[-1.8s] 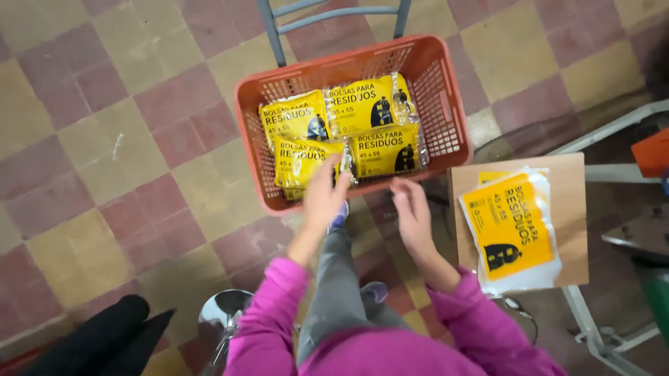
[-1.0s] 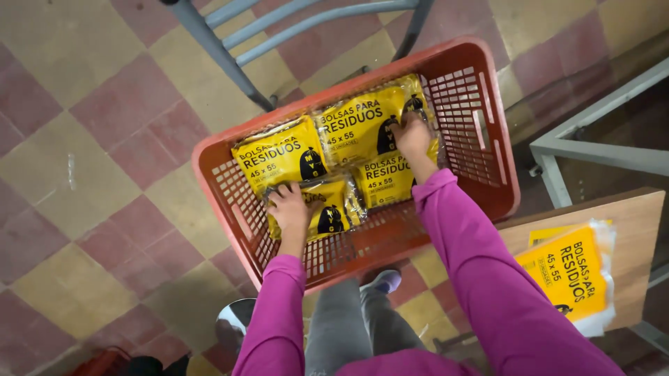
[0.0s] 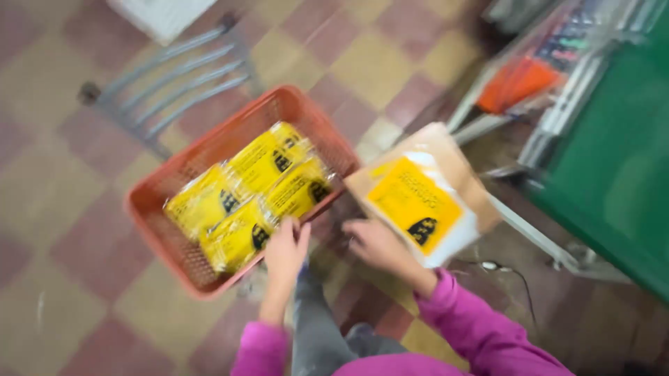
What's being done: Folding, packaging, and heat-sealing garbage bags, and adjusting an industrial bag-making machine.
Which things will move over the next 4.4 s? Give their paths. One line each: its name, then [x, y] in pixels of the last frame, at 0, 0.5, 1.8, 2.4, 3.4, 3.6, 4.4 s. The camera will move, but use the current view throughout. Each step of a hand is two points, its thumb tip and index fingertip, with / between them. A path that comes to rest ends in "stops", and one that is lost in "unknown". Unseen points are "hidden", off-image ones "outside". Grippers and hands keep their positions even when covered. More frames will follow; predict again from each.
left hand: [307, 226]/[297, 231] outside/[495, 375] outside outside [659, 279]/outside [627, 280]/[659, 243] [649, 205]/[649, 199]
right hand: [352, 243]/[345, 231] outside outside outside outside outside outside

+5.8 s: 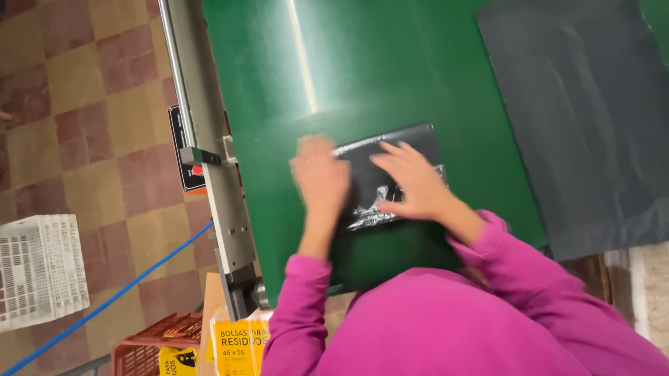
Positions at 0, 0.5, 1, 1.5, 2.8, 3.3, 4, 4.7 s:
glossy black garbage bag stack: [378, 178] [359, 197] [403, 194] stops
dark grey garbage bag stack: [580, 125] [580, 125] [580, 125] [565, 123] [518, 119] [551, 148] [559, 151] [605, 164]
left hand: [339, 162]/[326, 140] [342, 251]/[322, 206] [360, 173]/[358, 171] [535, 261]/[575, 230] [496, 118]/[482, 119] [494, 115]/[485, 108] [544, 214]/[536, 195] [620, 127]/[610, 115]
right hand: [379, 207]/[377, 161] [395, 186]/[405, 149] [433, 208]/[423, 200] [544, 254]/[543, 242] [603, 28]/[615, 12] outside [576, 200]/[584, 162] outside

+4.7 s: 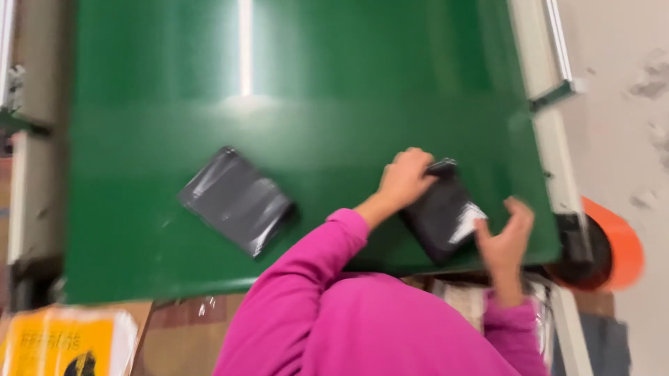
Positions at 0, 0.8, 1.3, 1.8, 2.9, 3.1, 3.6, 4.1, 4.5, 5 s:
glossy black garbage bag stack: [238, 202] [238, 202] [238, 202] [238, 202] [238, 202] [238, 202] [238, 202] [238, 202] [249, 205] [260, 209]
dark grey garbage bag stack: [443, 211] [387, 197] [391, 197] [397, 255] [390, 265] [356, 260] [353, 242] [361, 225] hidden hidden
yellow printed packaging sleeve: [61, 347] [46, 361] [38, 362] [292, 158] [337, 158] [338, 161] [343, 153] [356, 170] [365, 175] [369, 177]
left hand: [434, 177]/[430, 165] [112, 359]/[102, 356] [68, 365]/[71, 360] [331, 199]/[330, 196] [359, 203]/[357, 199] [370, 220]/[374, 201] [314, 213]/[304, 209] [317, 219]/[310, 220] [229, 167]/[212, 155] [127, 320]/[122, 325]
right hand: [478, 218]/[510, 200] [401, 194]/[400, 188] [401, 188]/[404, 194] [425, 244]/[421, 230] [415, 266]/[412, 249] [379, 252]/[375, 238] [384, 199]/[383, 204] [398, 201]/[398, 210] [376, 188]/[388, 178] [269, 198]/[276, 191]

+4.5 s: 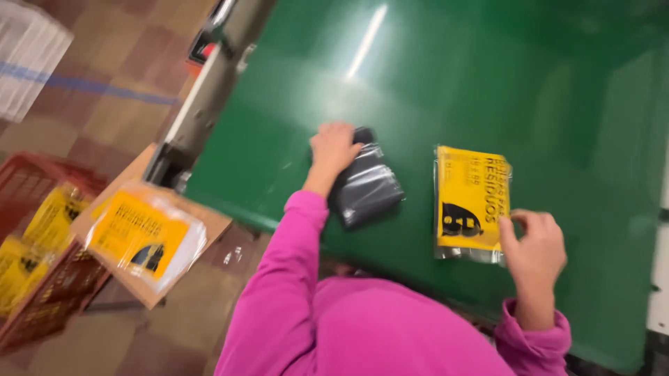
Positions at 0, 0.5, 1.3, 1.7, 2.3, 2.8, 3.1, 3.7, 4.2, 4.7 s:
glossy black garbage bag stack: [366, 180] [366, 188] [381, 188] [390, 215] [402, 255] [363, 221] [403, 246] [362, 226] [359, 210] [383, 222]
yellow printed packaging sleeve: [141, 235] [141, 235] [124, 231] [114, 224] [363, 141] [343, 126] [345, 127] [347, 126] [347, 127] [393, 182]
left hand: [363, 141]/[354, 125] [224, 229]/[216, 231] [172, 251]/[169, 248] [117, 234]/[121, 232] [363, 185]/[361, 178] [370, 183]/[373, 165] [355, 173]/[357, 167] [375, 186]/[384, 163] [323, 181]/[313, 178] [342, 207]/[339, 200]
right hand: [498, 213]/[513, 210] [382, 181]/[387, 179] [400, 179]/[400, 183] [410, 208]/[409, 201] [427, 253]/[424, 240] [384, 219]/[387, 208] [424, 246]/[422, 235] [382, 211]/[384, 196] [388, 168]/[389, 170] [429, 211]/[427, 221]

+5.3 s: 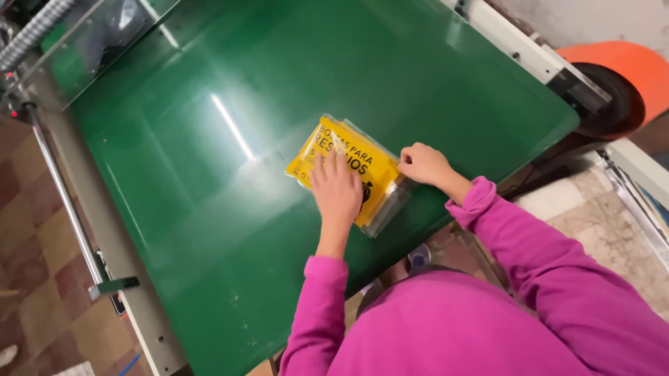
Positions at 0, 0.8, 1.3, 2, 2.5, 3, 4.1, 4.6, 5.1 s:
yellow printed packaging sleeve: [389, 198] [417, 144] [576, 270] [606, 243] [617, 250] [603, 296] [664, 303] [663, 312] [651, 300]
yellow printed packaging sleeve: [345, 170] [403, 236] [538, 297] [573, 272] [577, 283] [579, 276] [622, 229] stops
white heat sealer lever arm: hidden outside outside outside outside outside outside outside [668, 241]
left hand: [353, 175]/[343, 160] [390, 201]/[400, 147] [528, 269]/[538, 260] [572, 248]/[573, 242] [568, 232]/[562, 231] [583, 222]/[576, 218] [637, 254]/[649, 215] [645, 305]/outside [598, 227]/[590, 195]
right hand: [402, 165]/[406, 165] [391, 195]/[379, 173] [641, 344]/[629, 325] [634, 370]/outside [648, 297]/[644, 301] [643, 296]/[631, 298] [643, 282]/outside outside outside

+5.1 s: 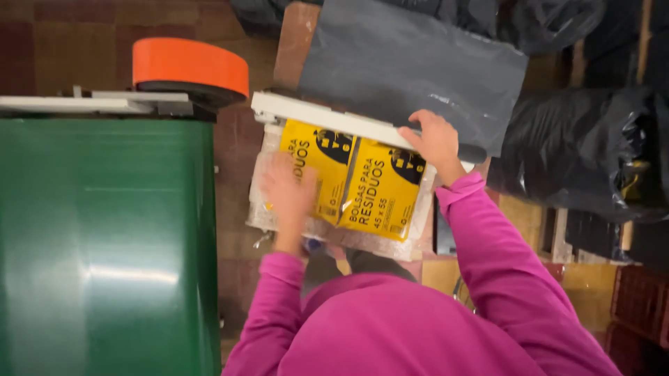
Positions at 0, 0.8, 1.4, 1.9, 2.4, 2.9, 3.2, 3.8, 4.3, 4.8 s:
yellow printed packaging sleeve: [384, 191] [384, 191] [384, 191] [387, 189] [386, 187] [387, 193] [387, 193] [389, 193] [368, 219] [298, 296]
yellow printed packaging sleeve: [317, 172] [317, 172] [317, 172] [311, 168] [310, 165] [310, 171] [315, 168] [326, 189] [305, 217] [249, 312]
white heat sealer lever arm: [366, 126] [360, 125] [361, 127] [359, 125] [361, 125] [362, 128] [375, 131] [380, 118] stops
left hand: [315, 171]/[289, 154] [298, 178]/[271, 166] [314, 180]/[292, 159] [380, 196]/[354, 163] [381, 193]/[353, 161] [364, 184]/[338, 156] [317, 170]/[276, 153] [315, 192]/[294, 185] [314, 233]/[295, 216] outside
right hand: [401, 127]/[412, 118] [401, 130]/[410, 122] [402, 131]/[409, 125] [400, 129]/[407, 124] [398, 128]/[405, 124] [397, 127]/[404, 124] [410, 135]/[414, 126] [401, 163]/[406, 156] [389, 188]/[380, 181] [294, 283]/[283, 280]

